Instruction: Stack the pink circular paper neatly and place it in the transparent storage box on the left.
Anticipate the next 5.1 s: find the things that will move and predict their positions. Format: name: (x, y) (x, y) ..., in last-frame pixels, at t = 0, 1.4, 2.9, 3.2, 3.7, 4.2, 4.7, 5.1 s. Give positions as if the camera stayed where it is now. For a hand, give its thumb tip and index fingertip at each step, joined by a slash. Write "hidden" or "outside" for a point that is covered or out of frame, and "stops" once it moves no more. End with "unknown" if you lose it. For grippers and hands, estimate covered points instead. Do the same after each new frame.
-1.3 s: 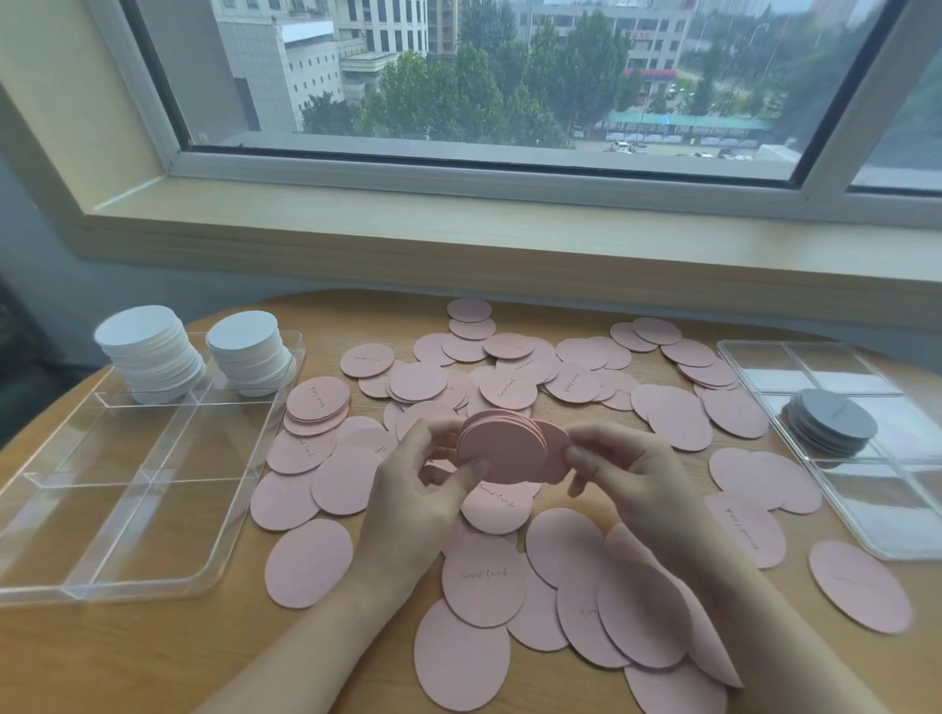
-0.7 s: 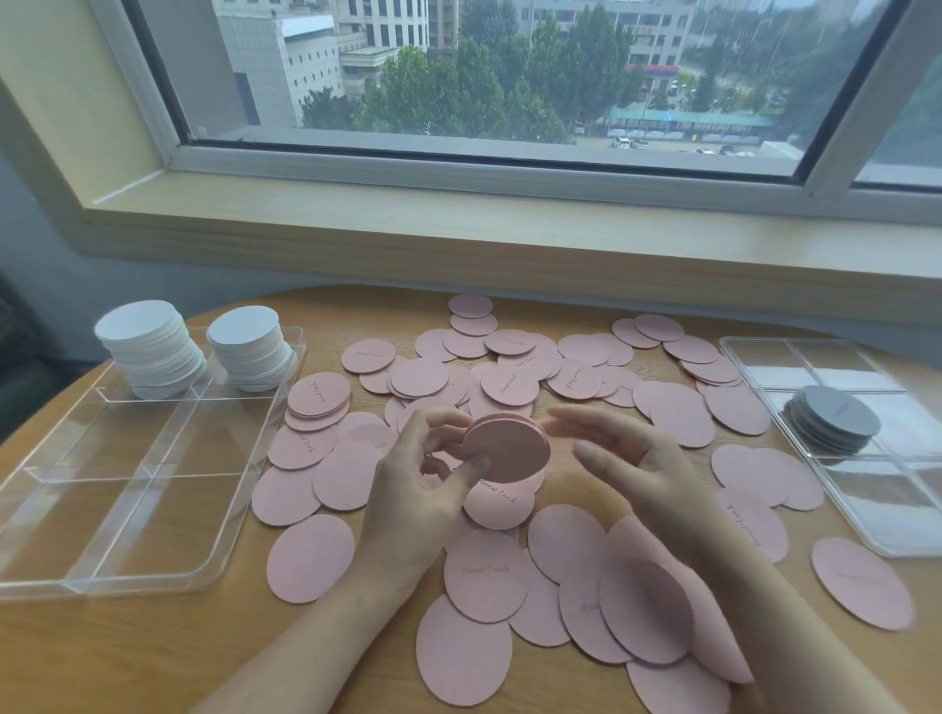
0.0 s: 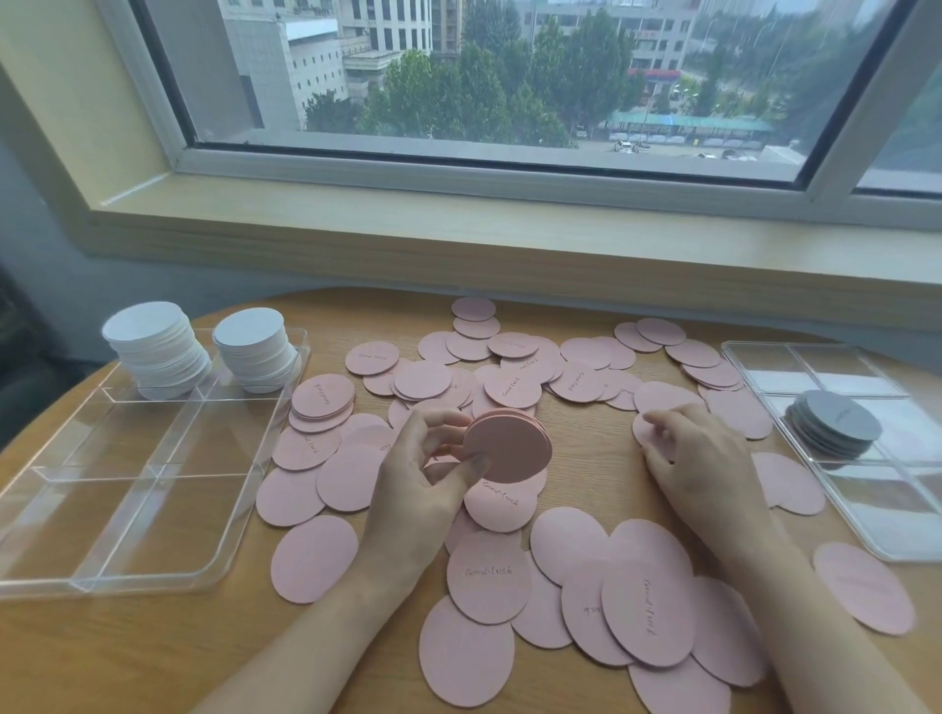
stack of pink paper circles: (508, 446) (528, 464) (505, 442) (510, 444) (516, 449) (522, 451) (520, 453) (513, 444)
pink paper circle: (653, 430) (625, 433) hidden hidden hidden hidden hidden hidden
pink paper circle: (662, 399) (662, 399) hidden (648, 402) (644, 416) (580, 446) hidden hidden
left hand: (487, 460)/(470, 423) (508, 477)/(506, 435) (486, 459)/(485, 404) (491, 460)/(490, 407) (497, 464)/(497, 408) (502, 470)/(498, 409) (499, 465)/(490, 417) (494, 460)/(489, 397)
right hand: (649, 438)/(650, 427) (650, 451)/(639, 429) (597, 434)/(607, 392) (619, 436)/(634, 410) (641, 417)/(639, 421) (604, 422)/(596, 433) (531, 487)/(528, 446) (527, 465)/(517, 422)

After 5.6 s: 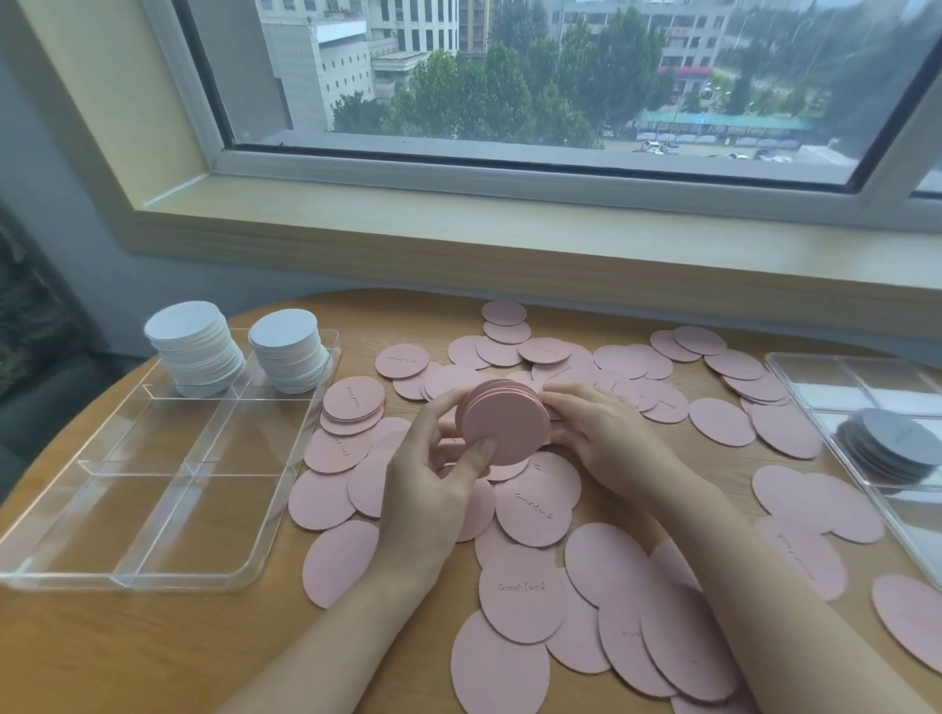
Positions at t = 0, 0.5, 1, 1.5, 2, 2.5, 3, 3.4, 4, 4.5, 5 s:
stack of pink paper circles: (503, 423) (509, 424) (506, 427) (504, 430) (509, 436) (518, 439) (535, 453) (542, 463) (526, 447) (541, 459) (547, 465)
pink paper circle: (533, 509) (533, 509) (533, 509) (533, 509) (533, 511) (574, 491) (598, 459) hidden hidden hidden hidden
pink paper circle: hidden hidden hidden hidden hidden (530, 516) (530, 516) (530, 516) (549, 502) (598, 468) hidden
left hand: (492, 436)/(475, 388) (494, 445)/(485, 406) (488, 442)/(471, 393) (493, 449)/(487, 408) (498, 455)/(493, 416) (510, 458)/(501, 412) (526, 472)/(518, 425) (524, 479)/(522, 424) (520, 466)/(501, 423) (529, 474)/(514, 436) (535, 478)/(521, 434)
right hand: (550, 431)/(537, 396) (570, 394)/(549, 385) (550, 408)/(519, 400) (560, 466)/(548, 443) (534, 541)/(538, 474) (587, 484)/(589, 473) (610, 453)/(615, 445) (585, 467)/(568, 449) (565, 509)/(564, 465) (596, 464)/(589, 466) (590, 464)/(563, 443)

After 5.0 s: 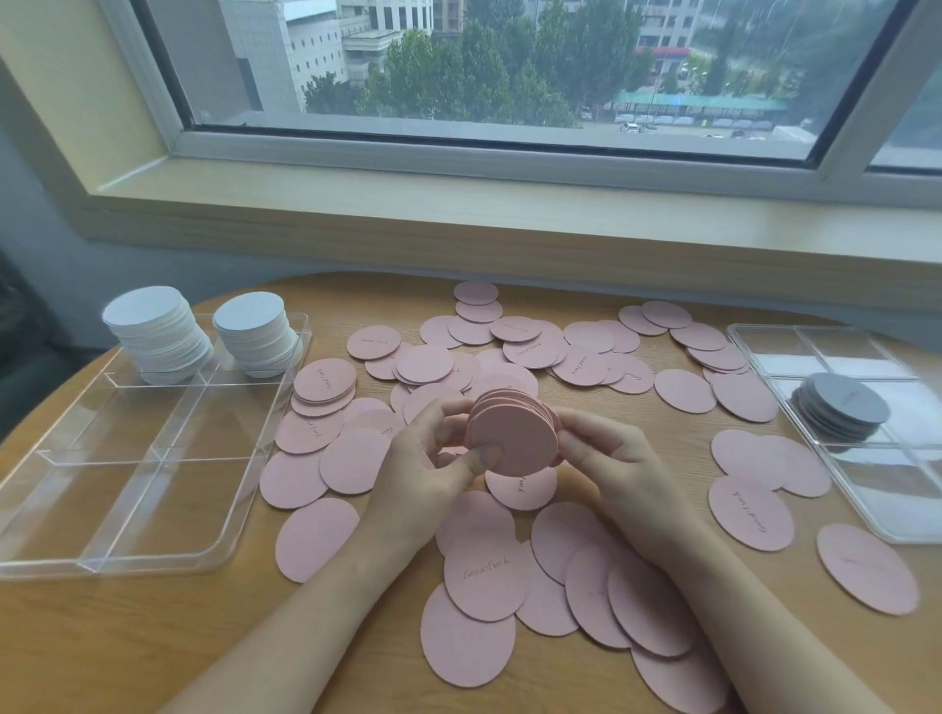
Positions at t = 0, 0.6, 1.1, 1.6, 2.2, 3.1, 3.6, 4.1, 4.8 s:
stack of pink paper circles: (512, 434) (475, 402) (485, 409) (506, 424) (446, 386) (450, 389) (465, 397) (475, 403) (505, 428)
pink paper circle: (521, 487) (516, 476) (546, 454) (545, 412) hidden hidden hidden hidden hidden
pink paper circle: hidden hidden hidden hidden (465, 438) (511, 450) (534, 455) (557, 464) (573, 423)
left hand: (500, 447)/(487, 406) (464, 421)/(444, 374) (470, 428)/(454, 377) (491, 437)/(477, 387) (439, 404)/(415, 362) (443, 407)/(418, 367) (454, 414)/(431, 377) (463, 421)/(441, 377) (494, 443)/(484, 398)
right hand: (554, 432)/(528, 413) (526, 479)/(518, 450) (562, 447)/(549, 408) (561, 421)/(542, 410) (490, 499)/(486, 464) (505, 481)/(507, 457) (534, 487)/(539, 454) (567, 450)/(547, 419) (583, 420)/(586, 408)

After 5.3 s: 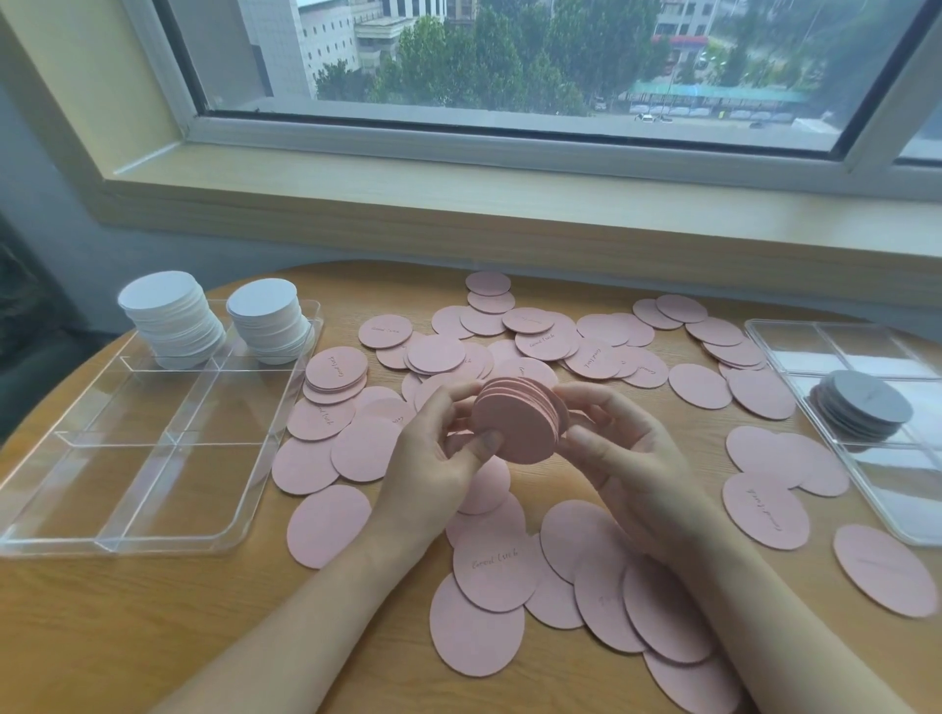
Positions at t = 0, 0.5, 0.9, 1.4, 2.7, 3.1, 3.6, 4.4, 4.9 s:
stack of pink paper circles: (517, 421) (522, 427) (523, 421) (523, 425) (528, 421) (525, 420) (507, 400) (493, 390) (509, 397)
pink paper circle: (533, 371) (533, 371) (533, 371) (533, 371) (533, 371) (533, 371) (543, 387) (553, 404) (570, 377)
left hand: (497, 434)/(491, 387) (502, 436)/(498, 376) (500, 436)/(497, 373) (507, 431)/(510, 366) (503, 431)/(514, 357) (504, 436)/(492, 363) (491, 423)/(484, 375) (476, 413)/(465, 373) (491, 424)/(484, 376)
right hand: (564, 433)/(551, 396) (561, 442)/(550, 394) (564, 438)/(546, 389) (558, 441)/(550, 394) (558, 425)/(553, 396) (537, 438)/(548, 386) (558, 397)/(549, 362) (534, 431)/(547, 409) (601, 370)/(588, 367)

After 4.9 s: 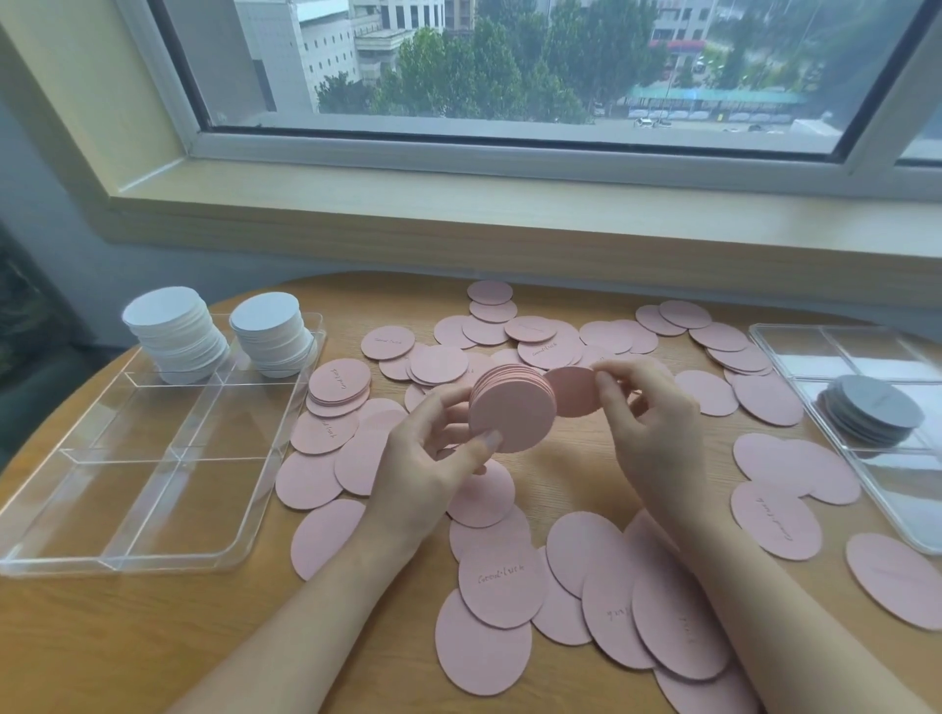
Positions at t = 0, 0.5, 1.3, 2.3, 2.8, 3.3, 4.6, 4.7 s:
pink paper circle: hidden hidden (560, 417) (542, 387) hidden hidden hidden hidden
pink paper circle: hidden hidden hidden hidden hidden (551, 418) (546, 392) (545, 387)
left hand: (495, 436)/(487, 389) (504, 438)/(489, 383) (491, 430)/(482, 374) (495, 435)/(482, 386) (483, 424)/(458, 386) (479, 425)/(455, 388) (481, 423)/(467, 392) (485, 424)/(469, 388)
right hand: (604, 380)/(592, 377) (569, 401)/(548, 394) (548, 438)/(550, 412) (572, 399)/(559, 392) (552, 427)/(538, 382) (544, 428)/(549, 416) (525, 449)/(533, 382) (530, 445)/(531, 379)

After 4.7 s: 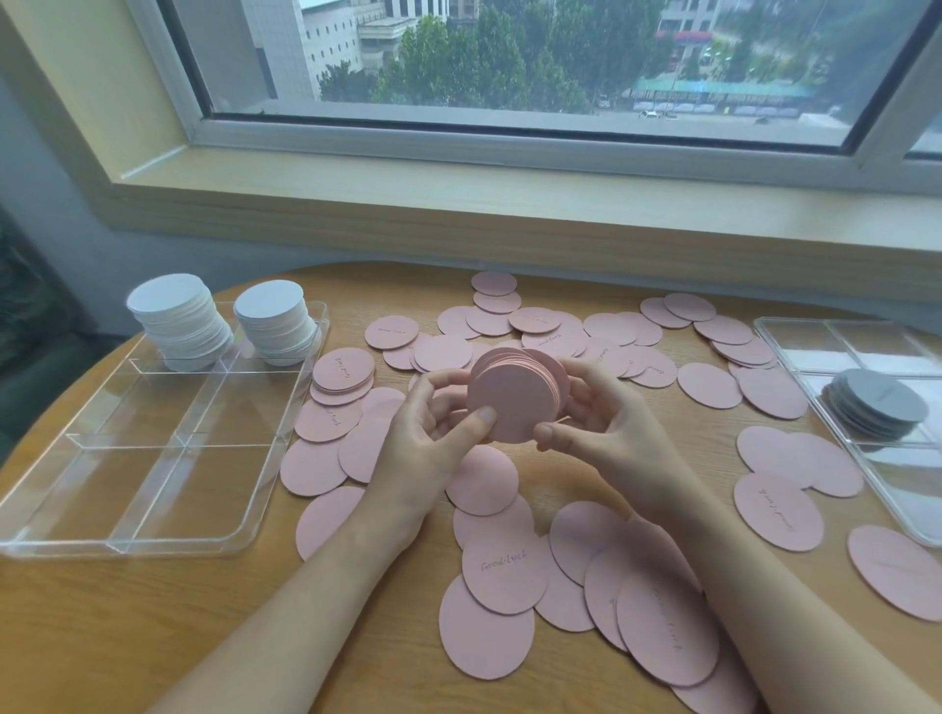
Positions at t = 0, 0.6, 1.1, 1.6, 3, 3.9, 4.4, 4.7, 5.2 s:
stack of pink paper circles: (514, 397) (519, 395) (466, 420) (443, 424) (447, 425) (452, 427) (462, 433) (471, 441) (477, 446)
pink paper circle with writing: (505, 567) (505, 567) (505, 567) (505, 567) (499, 567) (502, 529) (542, 451) (543, 445) hidden
left hand: (490, 412)/(474, 377) (494, 407)/(496, 365) (456, 435)/(456, 383) (436, 438)/(419, 382) (441, 445)/(419, 390) (445, 451)/(423, 391) (448, 458)/(436, 397) (457, 468)/(445, 405) (459, 474)/(452, 415)
right hand: (535, 434)/(536, 369) (539, 421)/(541, 342) (493, 433)/(483, 365) (486, 493)/(491, 442) (498, 523)/(493, 481) (501, 533)/(515, 490) (548, 427)/(557, 417) (549, 426)/(554, 409) (534, 428)/(527, 406)

